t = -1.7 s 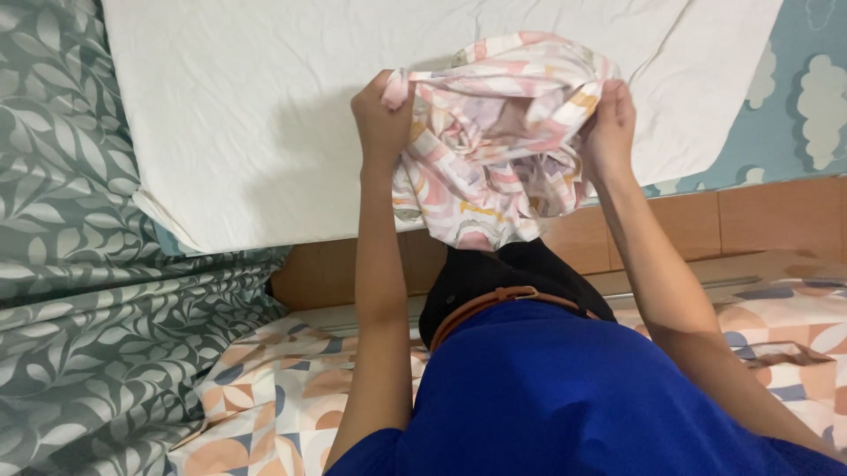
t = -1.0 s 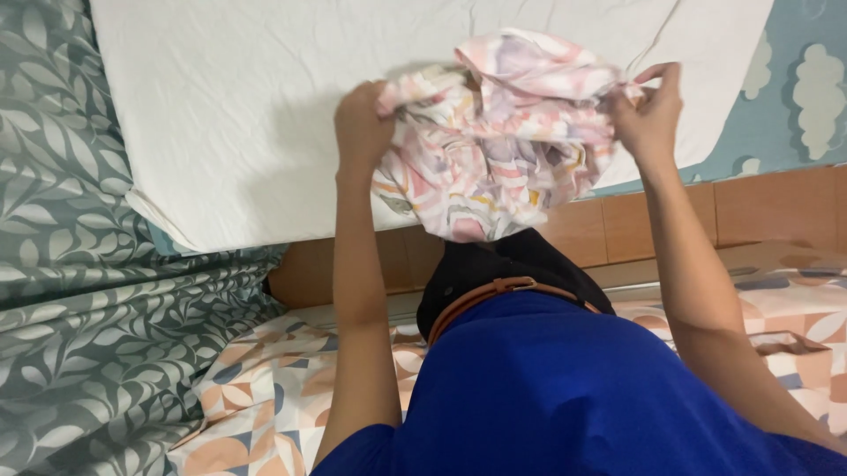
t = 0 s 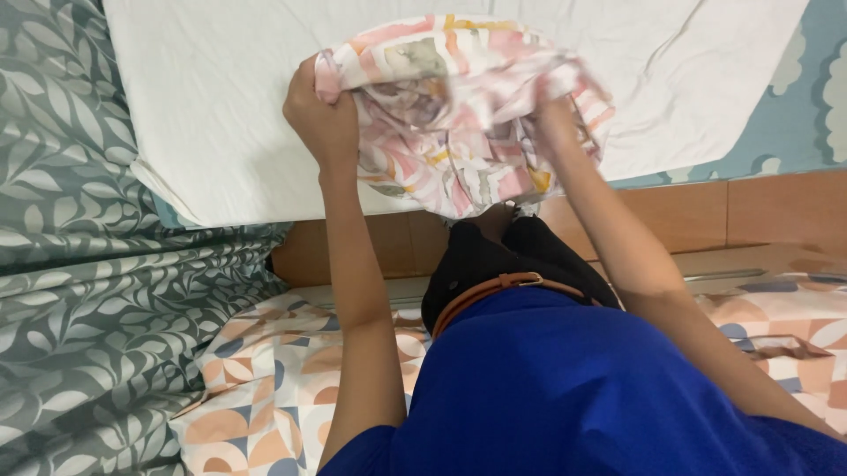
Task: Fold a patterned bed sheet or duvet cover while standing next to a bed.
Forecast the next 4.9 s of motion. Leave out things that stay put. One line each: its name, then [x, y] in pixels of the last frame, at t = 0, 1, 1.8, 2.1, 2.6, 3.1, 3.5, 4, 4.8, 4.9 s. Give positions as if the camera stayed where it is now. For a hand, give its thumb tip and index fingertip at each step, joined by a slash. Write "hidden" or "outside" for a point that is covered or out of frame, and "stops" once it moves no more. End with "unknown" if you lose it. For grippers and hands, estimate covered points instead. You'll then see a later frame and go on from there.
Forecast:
pink and white patterned bed sheet: [466, 114] [472, 107] [460, 115] [496, 130] [499, 136] [521, 130] [521, 119] [536, 131] [555, 130] [550, 124]
left hand: [335, 86]/[330, 54] [357, 61]/[352, 36] [325, 85]/[324, 68] [392, 106]/[397, 87] [411, 116]/[407, 106] [405, 129]/[403, 125] [354, 117]/[344, 111] [464, 123]/[448, 100] [530, 143]/[516, 135] [559, 167]/[545, 144]
right hand: [546, 77]/[528, 80] [488, 161]/[486, 134] [564, 120]/[587, 49] [495, 185]/[495, 114] [588, 102]/[573, 89] [641, 49]/[633, 30] [715, 1]/outside [666, 69]/[658, 74] [719, 66]/[707, 77] [682, 73]/[672, 82]

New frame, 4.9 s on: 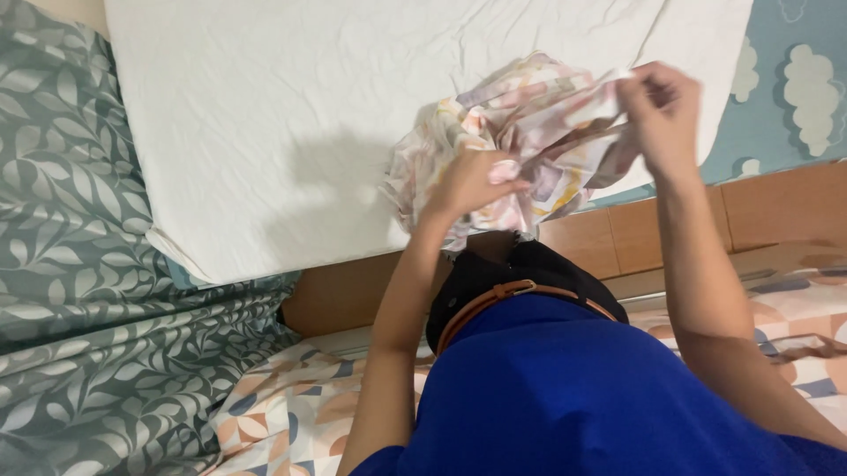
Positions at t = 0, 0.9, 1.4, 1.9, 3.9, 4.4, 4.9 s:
pink and white patterned bed sheet: [513, 143] [505, 153] [500, 152] [459, 146] [610, 142] [606, 153] [596, 177]
left hand: [527, 181]/[513, 161] [338, 147]/[344, 147] [342, 148]/[352, 158] [506, 177]/[472, 148] [552, 178]/[567, 153] [514, 186]/[488, 134] [537, 152]/[536, 105]
right hand: [625, 85]/[617, 94] [703, 119]/[712, 95] [693, 48]/[694, 50] [501, 178]/[484, 155] unknown

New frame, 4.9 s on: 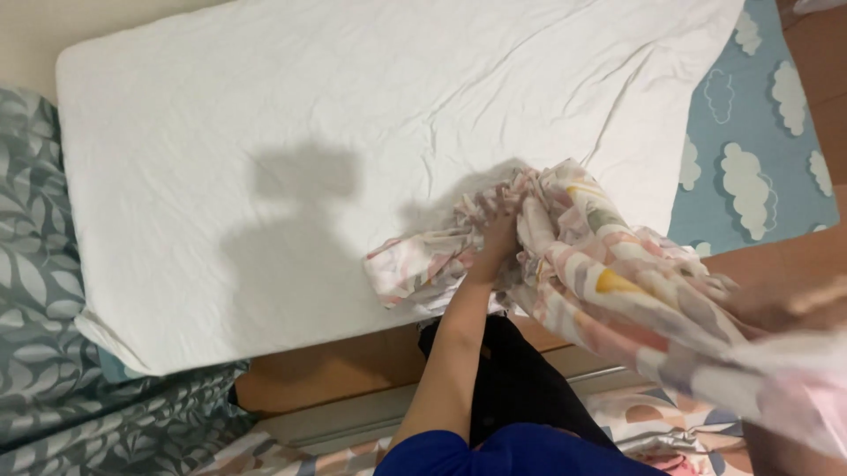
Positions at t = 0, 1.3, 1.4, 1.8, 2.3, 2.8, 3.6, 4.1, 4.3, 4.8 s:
pink and white patterned bed sheet: [582, 264] [500, 15] [480, 6] [405, 120] [420, 210] [412, 235] [439, 231] [439, 227] [447, 233] [448, 239]
left hand: [523, 237]/[520, 195] [509, 30]/outside [479, 67]/[412, 1] [459, 276]/[426, 216] [494, 352]/[504, 325] [449, 402]/[435, 379] [335, 341]/[340, 329] [461, 315]/[474, 310] [486, 330]/[482, 302] [559, 343]/[514, 291]

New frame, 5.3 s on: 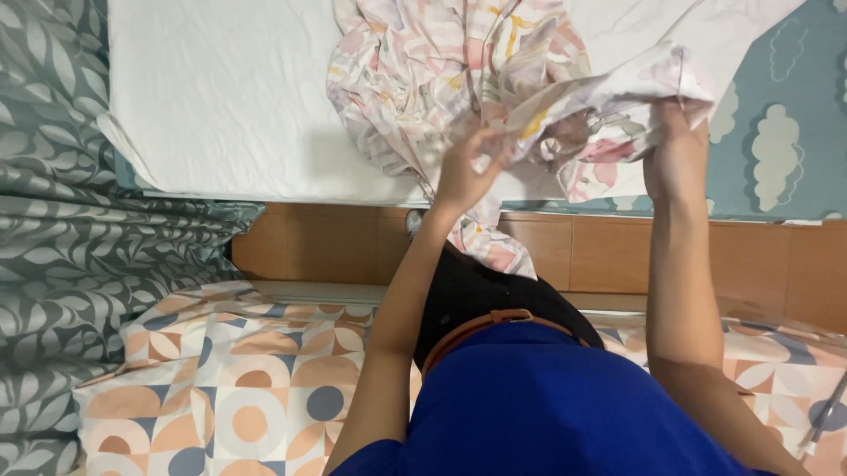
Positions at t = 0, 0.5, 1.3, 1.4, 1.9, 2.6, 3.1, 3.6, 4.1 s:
pink and white patterned bed sheet: [487, 103] [485, 103] [534, 99] [537, 103] [503, 129] [451, 115] [449, 110] [465, 125] [471, 112]
left hand: [513, 158]/[503, 127] [587, 213]/[600, 188] [492, 74]/[496, 46] [511, 85]/[515, 45] [505, 211]/[527, 183] [520, 227]/[538, 204] [499, 205]/[504, 172] [479, 112]/[428, 97] [458, 59]/[461, 56]
right hand: [656, 106]/[656, 82] [596, 162]/[589, 144] [645, 199]/[633, 201] [646, 202]/[634, 207] [665, 241]/[613, 243] [519, 129]/[534, 116] [502, 154]/[493, 138] [481, 198]/[465, 181] [474, 194]/[456, 182]

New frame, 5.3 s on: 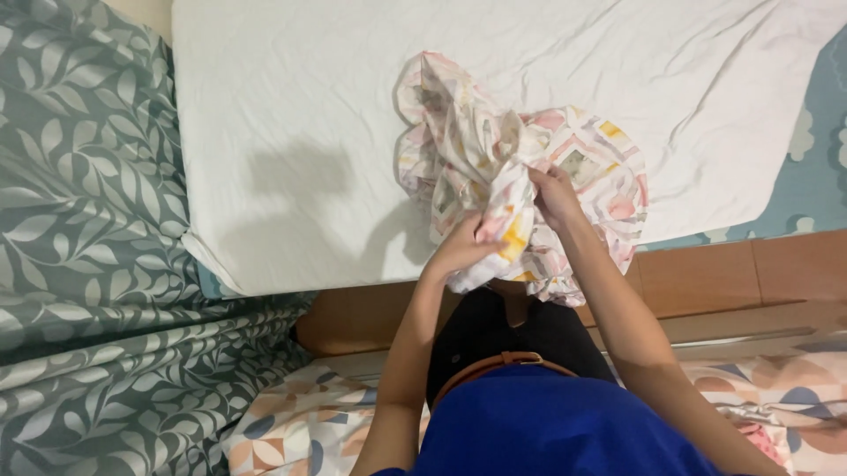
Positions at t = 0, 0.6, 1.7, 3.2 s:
pink and white patterned bed sheet: [519, 178] [527, 190] [468, 191] [505, 194]
left hand: [508, 239]/[503, 209] [512, 215]/[506, 191] [367, 207]/[384, 192] [494, 122]/[501, 95]
right hand: [530, 161]/[515, 160] [516, 201]/[503, 188] [527, 160]/[534, 122] [559, 159]/[524, 158]

